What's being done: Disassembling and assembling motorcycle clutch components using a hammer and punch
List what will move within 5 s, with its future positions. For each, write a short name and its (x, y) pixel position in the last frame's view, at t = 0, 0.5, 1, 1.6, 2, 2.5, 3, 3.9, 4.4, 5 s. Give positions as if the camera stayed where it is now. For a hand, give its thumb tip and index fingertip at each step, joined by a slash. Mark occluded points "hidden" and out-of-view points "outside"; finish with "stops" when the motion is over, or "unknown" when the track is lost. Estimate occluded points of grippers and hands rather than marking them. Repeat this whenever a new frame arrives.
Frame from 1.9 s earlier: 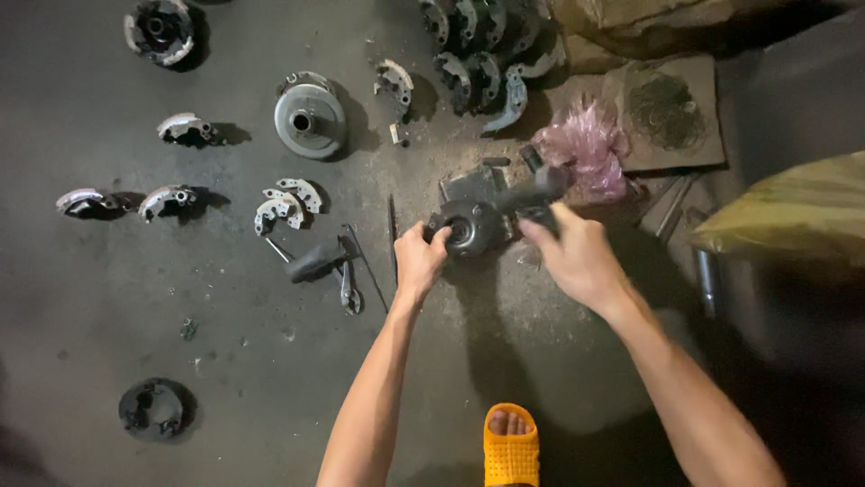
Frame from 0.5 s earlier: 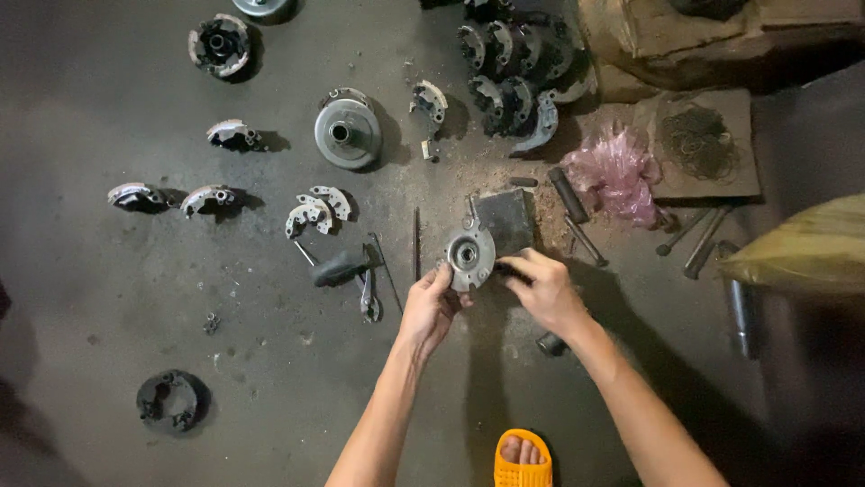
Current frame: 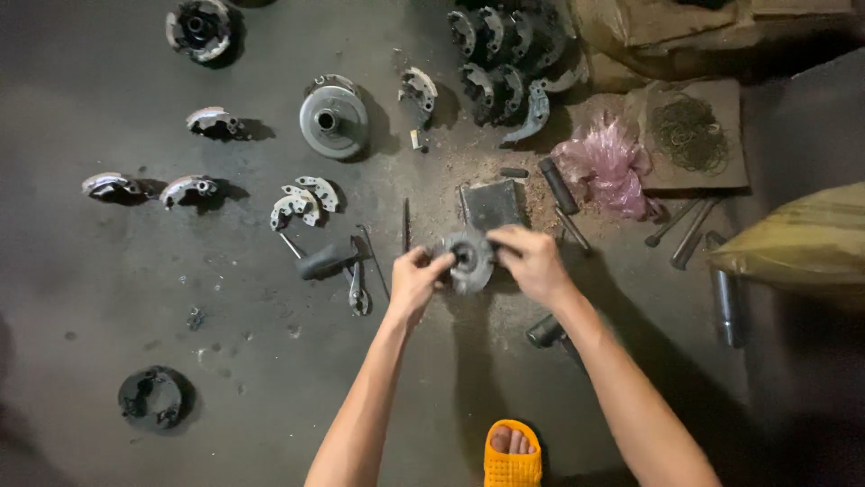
dark metal hammer: (556, 338) (566, 332) (557, 250) (506, 256) (514, 252) (507, 241) (541, 238) (556, 336) stops
round clutch drive plate with hub: (466, 260) (480, 246) (482, 246) (477, 242) (478, 243) (480, 245) (486, 248) (488, 247) (477, 269) (480, 250)
left hand: (458, 257)/(444, 257) (457, 245)/(451, 252) (466, 243)/(454, 250) (464, 241)/(451, 248) (466, 242)/(451, 248) (474, 243)/(460, 251) (471, 246)/(455, 252) (467, 245)/(468, 260) (462, 274)/(459, 297) (463, 253)/(447, 260)
right hand: (493, 251)/(480, 235) (570, 360)/(580, 339) (515, 238)/(515, 239) (515, 277)/(536, 268) (523, 272)/(534, 268) (508, 261)/(528, 251) (523, 260)/(537, 273) (510, 243)/(508, 223) (493, 298)/(491, 286) (560, 306)/(569, 288)

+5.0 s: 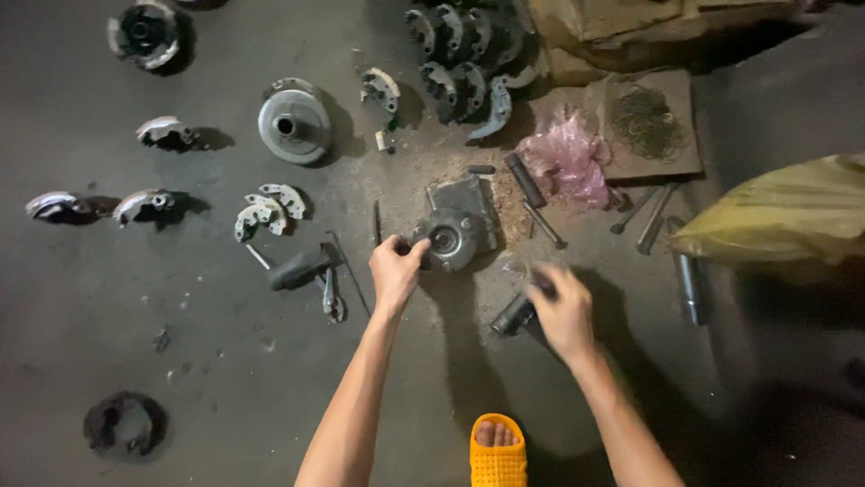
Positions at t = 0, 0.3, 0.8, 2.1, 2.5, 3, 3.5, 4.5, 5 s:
dark metal hammer: (520, 318) (527, 318) (535, 262) (556, 238) (540, 200) (535, 285) (534, 295) stops
round clutch drive plate with hub: (446, 241) (449, 239) (455, 239) (461, 235) (458, 235) (457, 233) (441, 232) (223, 351) (256, 357)
left hand: (429, 244)/(414, 252) (438, 240)/(425, 247) (443, 238)/(432, 246) (444, 231)/(432, 240) (443, 231)/(430, 240) (440, 232)/(427, 239) (430, 231)/(413, 239) (205, 372)/(195, 379) (230, 392)/(227, 394)
right hand: (526, 291)/(534, 273) (533, 343)/(543, 317) (525, 283)/(523, 281) (538, 260)/(537, 237) (526, 224)/(532, 237) (535, 307)/(547, 293) (483, 222)/(465, 199) (498, 273)/(500, 259) (391, 380)/(382, 361)

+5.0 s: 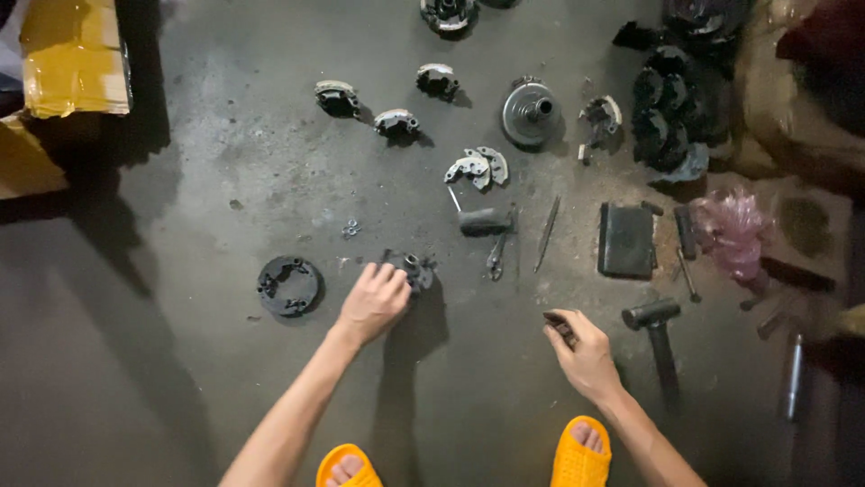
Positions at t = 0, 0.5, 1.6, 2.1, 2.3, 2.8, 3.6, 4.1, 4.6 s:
round clutch drive plate with hub: (414, 272) (404, 255) stops
dark curved clutch shoe: (309, 284) (309, 284) (309, 284) (323, 259) (317, 266) (318, 267) (323, 289) (319, 290) (338, 324)
dark curved clutch shoe: (270, 276) (270, 276) (270, 276) (288, 261) (278, 270) (283, 271) (289, 293) (296, 295) (327, 323)
dark curved clutch shoe: (286, 307) (286, 307) (286, 307) (311, 286) (301, 295) (308, 297) (304, 306) (306, 310) (339, 348)
left hand: (399, 285)/(396, 286) (370, 282)/(367, 273) (378, 271)/(369, 259) (288, 272)/(280, 266) (260, 284)/(251, 278) (284, 279)/(263, 264) (277, 308)/(277, 294) (267, 298)/(273, 281) (306, 316)/(306, 307)
right hand: (549, 333)/(548, 315) (483, 391)/(478, 379) (486, 372)/(484, 370) (468, 372)/(465, 369) (478, 359)/(472, 354) (438, 237)/(437, 231) (318, 304)/(315, 286) (322, 302)/(317, 289) (350, 322)/(338, 313)

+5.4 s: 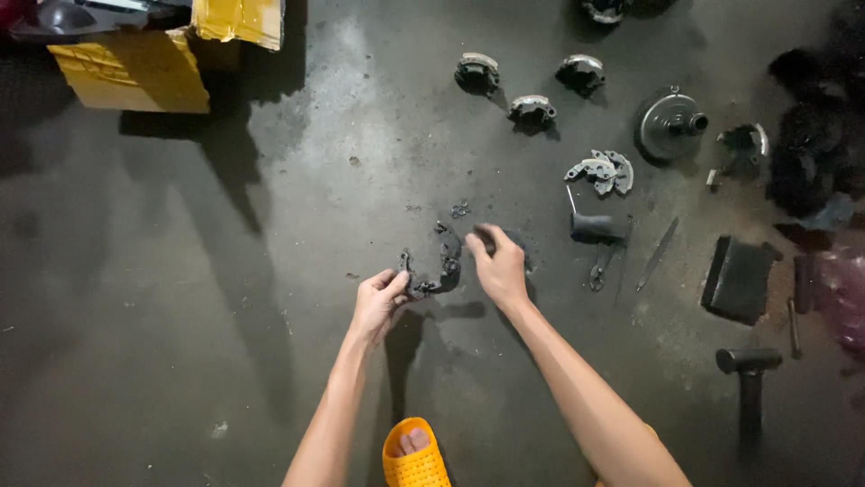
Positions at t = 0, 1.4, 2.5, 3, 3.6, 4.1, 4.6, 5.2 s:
dark curved clutch shoe: (447, 243) (445, 244) (541, 201) stops
dark curved clutch shoe: (407, 275) (412, 264) (417, 233) (422, 229) (421, 238) (426, 235) (429, 244) (415, 246)
dark curved clutch shoe: (441, 281) (428, 253) (441, 254) (444, 242) (450, 244) stops
thin metal pick rod: (623, 262) (623, 262) (623, 262) (623, 262) (623, 262) (623, 262) (617, 265) outside
left hand: (405, 276)/(403, 282) (421, 273)/(418, 265) (420, 241)/(421, 246) (422, 246)/(424, 248) (424, 252)/(420, 249) (437, 247)/(429, 234) (442, 254)/(434, 235) (420, 258)/(419, 236)
right hand: (470, 237)/(476, 226) (442, 261)/(444, 241) (454, 233)/(449, 232) (452, 242)/(452, 246) (472, 224)/(475, 215) (623, 268)/(636, 270) (614, 264)/(625, 270) outside

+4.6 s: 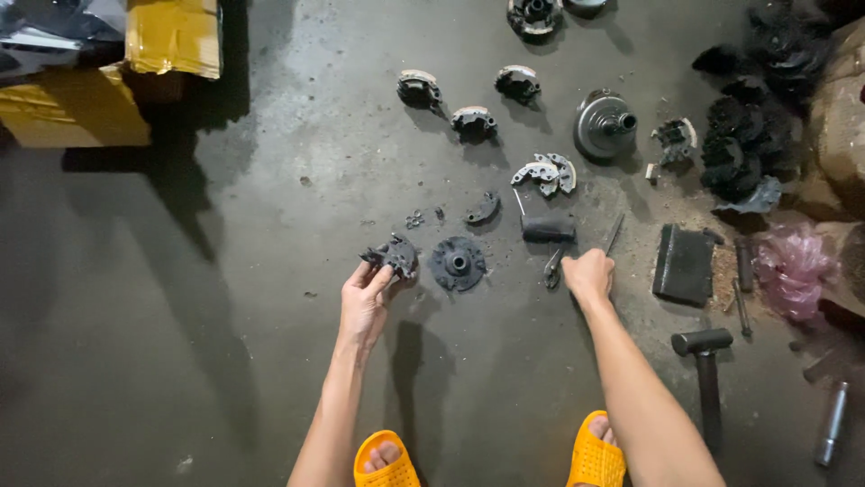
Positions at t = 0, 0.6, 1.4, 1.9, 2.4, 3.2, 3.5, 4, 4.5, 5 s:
dark curved clutch shoe: (380, 258) (367, 261) (363, 256) (360, 257) (398, 300) (330, 273) stops
dark curved clutch shoe: (404, 254) (402, 257) (397, 261) (395, 259) (401, 261) (412, 251) (388, 262) (396, 259) (392, 260) (392, 269)
thin metal pick rod: (570, 262) (728, 82) (446, 253) (405, 264) (422, 290) (498, 224) (491, 217) (477, 249) (450, 256) (448, 263)
left hand: (394, 267)/(385, 249) (371, 272)/(371, 251) (372, 268)/(368, 256) (370, 270)/(363, 256) (413, 323)/(404, 300) (428, 275)/(404, 254) (370, 253)/(366, 237) (403, 268)/(394, 258) (397, 272)/(390, 252) (408, 286)/(396, 269)
right hand: (570, 262)/(582, 267) (776, 77)/(753, 76) (440, 249)/(429, 242) (429, 261)/(425, 260) (404, 328)/(417, 310) (472, 226)/(469, 229) (473, 227)/(467, 217) (445, 256)/(438, 248) (421, 265)/(420, 261) (411, 282)/(425, 280)

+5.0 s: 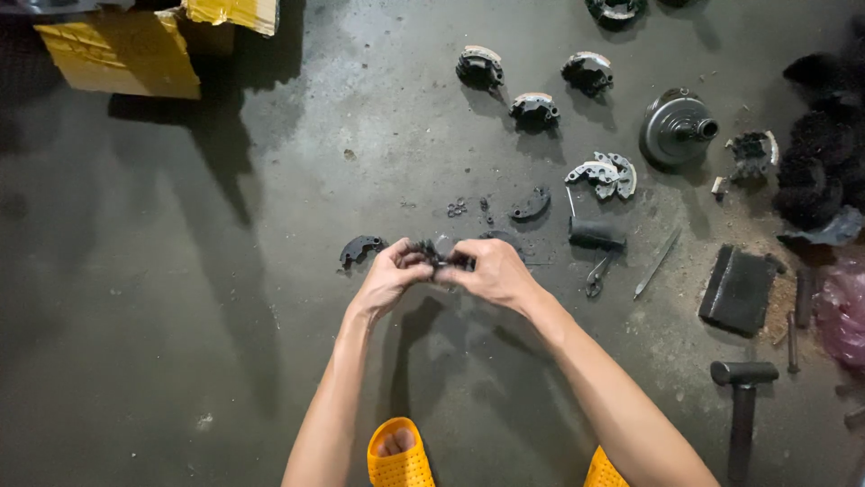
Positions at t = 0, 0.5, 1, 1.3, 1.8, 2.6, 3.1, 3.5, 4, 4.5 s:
dark curved clutch shoe: (532, 207) (532, 207) (532, 207) (532, 207) (523, 213) (467, 214) (419, 241) (429, 247) (436, 252) (428, 235)
dark curved clutch shoe: (424, 256) (415, 242) (430, 243) (417, 239) (343, 248) (362, 248) stops
thin metal pick rod: (495, 262) (559, 236) (482, 268) (495, 246) (562, 204) (522, 221) (503, 243) (502, 247) (502, 257) (577, 244)
left hand: (437, 274)/(427, 255) (418, 242)/(410, 244) (429, 242)/(422, 243) (426, 235)/(416, 236) (346, 255)/(342, 250) (467, 229)/(463, 220) (416, 241)/(416, 231) (423, 253)/(422, 237) (440, 267)/(432, 253) (430, 238)/(424, 240)
right hand: (442, 272)/(456, 271) (514, 239)/(514, 229) (449, 254)/(450, 253) (453, 236)/(461, 240) (544, 205)/(541, 194) (478, 211)/(489, 214) (458, 245)/(456, 244) (457, 254)/(464, 253) (439, 279)/(479, 269) (535, 217)/(526, 217)

